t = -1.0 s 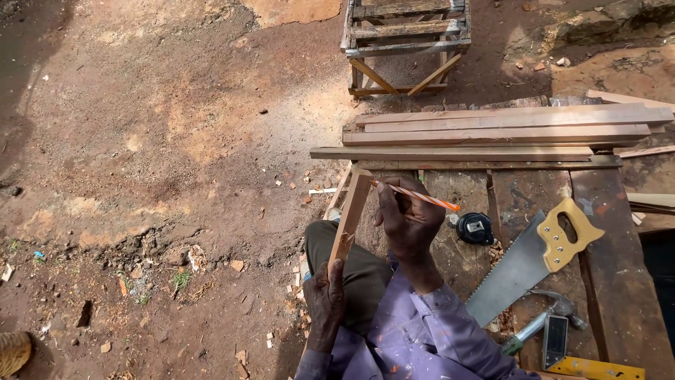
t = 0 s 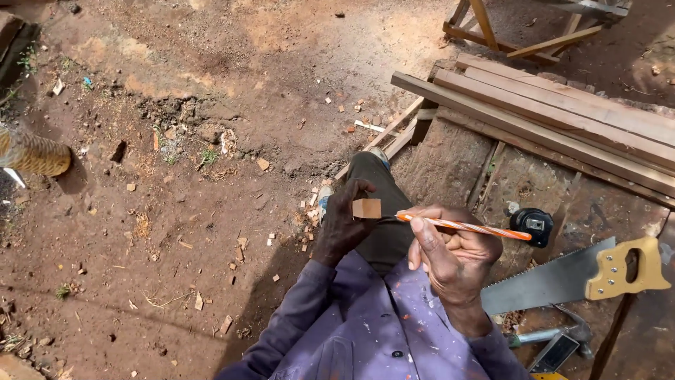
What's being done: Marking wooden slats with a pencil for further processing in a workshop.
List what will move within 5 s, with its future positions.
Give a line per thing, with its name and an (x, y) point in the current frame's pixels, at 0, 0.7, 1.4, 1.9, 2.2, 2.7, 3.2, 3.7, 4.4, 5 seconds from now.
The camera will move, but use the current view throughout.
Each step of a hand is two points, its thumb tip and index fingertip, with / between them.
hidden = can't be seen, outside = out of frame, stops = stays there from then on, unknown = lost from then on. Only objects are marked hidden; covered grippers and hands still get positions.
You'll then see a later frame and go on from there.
light wooden slat: (366, 209) (368, 214) (359, 220) (410, 131) (494, 138) (469, 174) (462, 180) (462, 183) (473, 165) (480, 151)
orange and white striped pencil: (464, 226) (435, 223) (467, 193) (552, 273) (597, 256) (543, 277) (507, 281) (507, 271) (541, 315) (530, 306)
left hand: (371, 216)/(373, 189) (375, 213)/(372, 206) (388, 241)/(396, 222) (450, 222)/(457, 217) (494, 199)/(517, 195) (468, 207)/(481, 226) (458, 206)/(471, 226) (457, 205)/(470, 225) (473, 181)/(489, 205) (481, 164)/(500, 189)
right hand: (412, 216)/(417, 214) (390, 218)/(393, 213) (423, 194)/(428, 191) (496, 258)/(501, 252) (561, 237)/(559, 233) (507, 262)/(508, 259) (469, 270)/(470, 266) (469, 264)/(469, 259) (491, 281)/(502, 275) (492, 268)/(498, 265)

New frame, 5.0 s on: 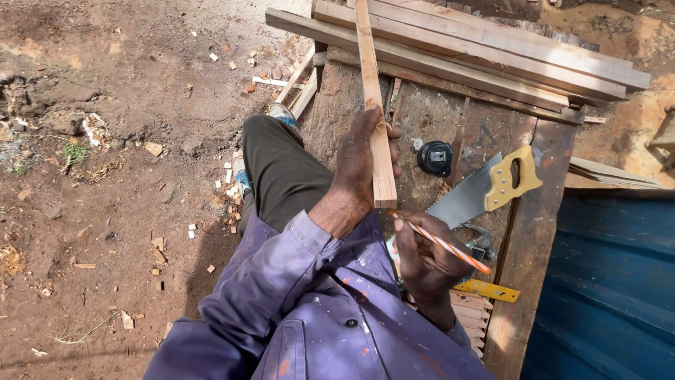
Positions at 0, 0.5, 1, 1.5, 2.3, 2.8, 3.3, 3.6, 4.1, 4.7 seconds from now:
light wooden slat: (371, 93) (325, 72) (295, 74) (317, 116) (312, 111) (291, 130) (271, 148) (261, 158) (259, 160) (264, 165)
orange and white striped pencil: (440, 243) (427, 182) (426, 130) (460, 88) (459, 85) (479, 47) (360, 128) (356, 144) (322, 153) (324, 158)
left hand: (374, 107)/(398, 130) (318, 171)/(312, 201) (289, 128)/(278, 140) (298, 160)/(297, 182) (298, 162)/(295, 180) unknown
right hand: (402, 215)/(406, 211) (393, 176)/(386, 179) (388, 129)/(382, 139) (415, 62)/(411, 68) (417, 49)/(411, 50) (444, 10)/(431, 20) (319, 124)/(318, 130) (302, 147)/(304, 142) (276, 161)/(279, 160) (281, 164)/(283, 162)

